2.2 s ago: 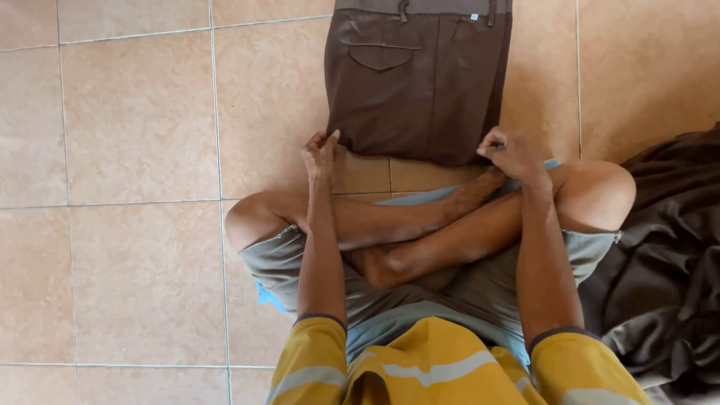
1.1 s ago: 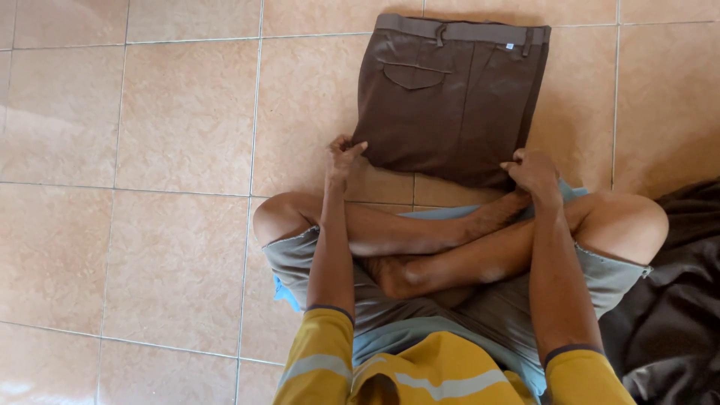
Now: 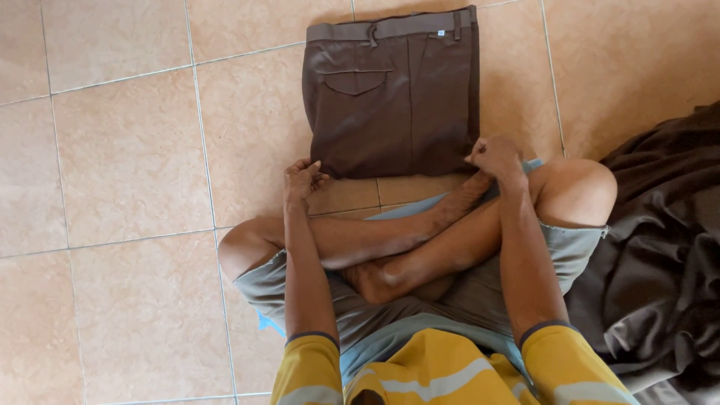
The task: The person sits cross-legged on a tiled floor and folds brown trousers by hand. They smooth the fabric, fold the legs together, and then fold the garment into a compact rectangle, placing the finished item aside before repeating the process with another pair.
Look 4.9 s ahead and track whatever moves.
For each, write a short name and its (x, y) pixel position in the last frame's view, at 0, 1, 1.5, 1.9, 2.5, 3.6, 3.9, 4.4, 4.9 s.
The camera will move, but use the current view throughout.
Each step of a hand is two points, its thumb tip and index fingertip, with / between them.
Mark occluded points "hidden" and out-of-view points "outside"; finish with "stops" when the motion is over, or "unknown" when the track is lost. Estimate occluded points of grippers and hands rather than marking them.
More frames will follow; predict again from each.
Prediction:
brown trousers: (394, 99) (402, 99) (402, 98) (380, 99) (379, 82) (387, 112) stops
left hand: (319, 162)/(317, 160) (340, 170)/(335, 171) (352, 180)/(344, 172) (342, 135)/(321, 122) (365, 172)/(373, 167) (364, 160)/(334, 135) (306, 95)/(292, 91) (309, 79)/(299, 82) (348, 145)/(319, 148)
right hand: (467, 157)/(472, 157) (486, 133)/(497, 132) (491, 142)/(495, 138) (421, 112)/(436, 89) (401, 137)/(422, 108) (408, 143)/(421, 116) (409, 145)/(425, 117) (407, 142)/(422, 116) (412, 137)/(421, 108)

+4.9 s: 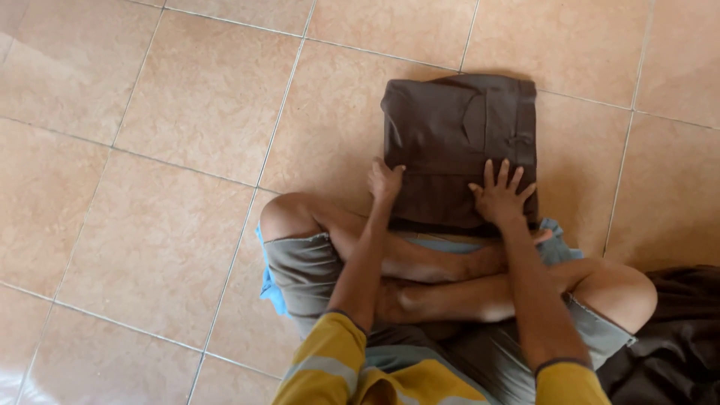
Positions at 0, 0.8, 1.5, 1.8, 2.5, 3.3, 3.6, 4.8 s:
left hand: (404, 166)/(376, 157) (376, 139)/(378, 132) (375, 134)/(373, 131) (374, 110)/(377, 113) (352, 132)/(354, 136) (346, 140)/(347, 125) (432, 204)/(432, 188) (412, 215)/(400, 169)
right hand: (471, 183)/(489, 161) (431, 208)/(459, 189) (430, 209)/(458, 190) (431, 210)/(459, 190) (430, 209)/(458, 189) (430, 208)/(458, 188) (436, 213)/(458, 188) (522, 179)/(526, 179)

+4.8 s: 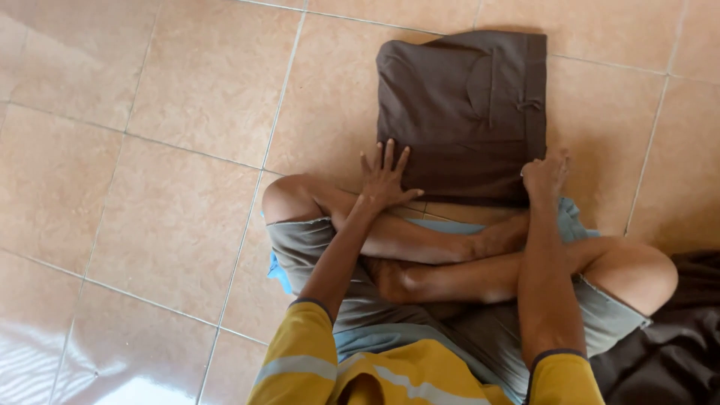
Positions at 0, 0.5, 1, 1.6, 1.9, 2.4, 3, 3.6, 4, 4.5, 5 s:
brown trousers: (464, 119) (466, 125) (465, 127) (456, 127) (351, 112) (134, 196) (177, 216) (194, 203) stops
brown trousers: hidden hidden hidden hidden hidden hidden hidden hidden hidden (542, 126) (573, 181)
left hand: (421, 195)/(409, 148) (433, 166)/(411, 129) (424, 124)/(406, 94) (395, 140)/(387, 121) (288, 130)/(268, 108) (123, 270)/(121, 290) (228, 265)/(198, 267) (239, 208)/(222, 199) (262, 172)/(218, 148) (401, 166)/(383, 119) (431, 156)/(404, 129)
right hand: (540, 156)/(545, 156) (507, 155)/(532, 145) (526, 142)/(565, 141) (515, 143)/(530, 142) (412, 95)/(414, 70) (176, 138)/(190, 125) (259, 190)/(245, 178) (334, 121)/(341, 97) (402, 97)/(421, 65) (504, 139)/(581, 91) (409, 223)/(415, 183)

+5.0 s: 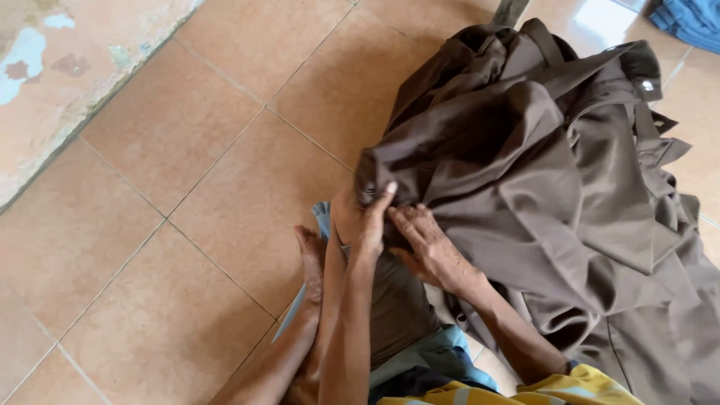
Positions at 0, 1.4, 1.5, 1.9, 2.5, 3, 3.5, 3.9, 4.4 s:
brown trousers: (518, 174) (466, 162) (478, 192) (485, 186) (407, 173) (417, 176) (395, 191) (393, 207) (386, 208)
left hand: (395, 185)/(367, 168) (331, 105)/(326, 92) (336, 171)/(348, 153) (517, 287)/(510, 245) (317, 205)/(314, 189) (404, 209)/(403, 196) (353, 139)/(344, 121) (417, 203)/(415, 179) (437, 206)/(417, 166)
right hand: (393, 246)/(387, 210) (481, 108)/(513, 52) (482, 183)/(501, 145) (554, 296)/(611, 275) (357, 222)/(367, 194) (420, 192)/(428, 144) (376, 224)/(382, 215) (453, 169)/(466, 148) (444, 199)/(441, 175)

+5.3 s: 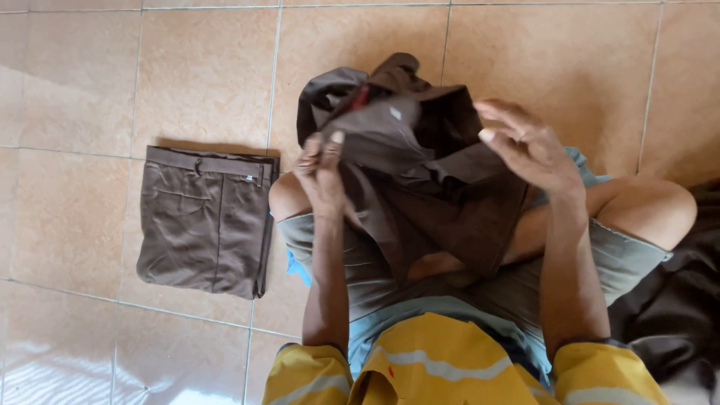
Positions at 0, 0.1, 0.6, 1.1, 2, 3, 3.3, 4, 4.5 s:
brown trousers: (411, 169) (413, 169) (409, 163) (418, 168) (394, 151) (453, 118) (455, 116) (455, 115) (449, 105)
left hand: (343, 137)/(341, 141) (318, 139)/(317, 150) (289, 133)/(289, 132) (475, 138)/(481, 120) (327, 95)/(323, 91) (266, 123)/(258, 128) (259, 133)/(248, 138) (257, 135)/(251, 140) (255, 136)/(253, 147)
right hand: (481, 143)/(474, 106) (499, 143)/(505, 111) (502, 159)/(513, 148) (511, 193)/(512, 146) (422, 185)/(459, 138) (490, 140)/(516, 93) (477, 136)/(494, 101) (474, 192)/(472, 177) (522, 150)/(522, 145)

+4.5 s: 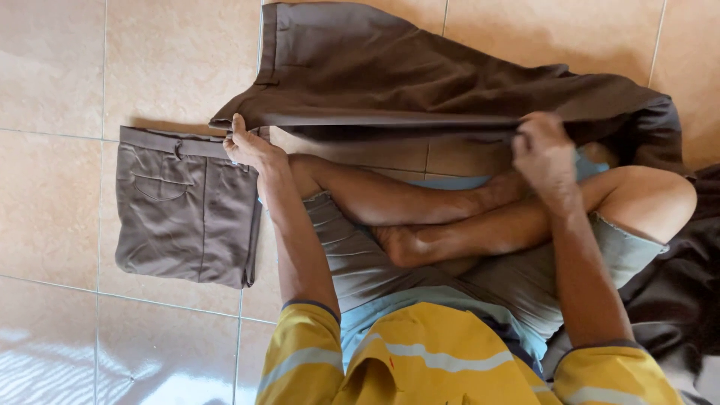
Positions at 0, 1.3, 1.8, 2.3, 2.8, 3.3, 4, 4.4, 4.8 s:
brown trousers: (444, 88) (440, 90) (394, 87) (420, 20) (419, 66) (409, 73) (404, 88) (407, 88) (425, 80)
left hand: (236, 119)/(234, 131) (325, 54)/(329, 33) (244, 40)/(242, 31) outside (312, 114)/(314, 96) (347, 126)/(340, 121) (325, 93)/(316, 96) (321, 89)/(322, 97) (369, 101)/(357, 80)
right hand: (517, 137)/(518, 132) (509, 118)/(512, 104) (543, 92)/(539, 73) outside (498, 120)/(510, 99) (542, 96)/(570, 85) (554, 87)/(569, 91) (568, 81)/(580, 93) (590, 75)/(599, 93)

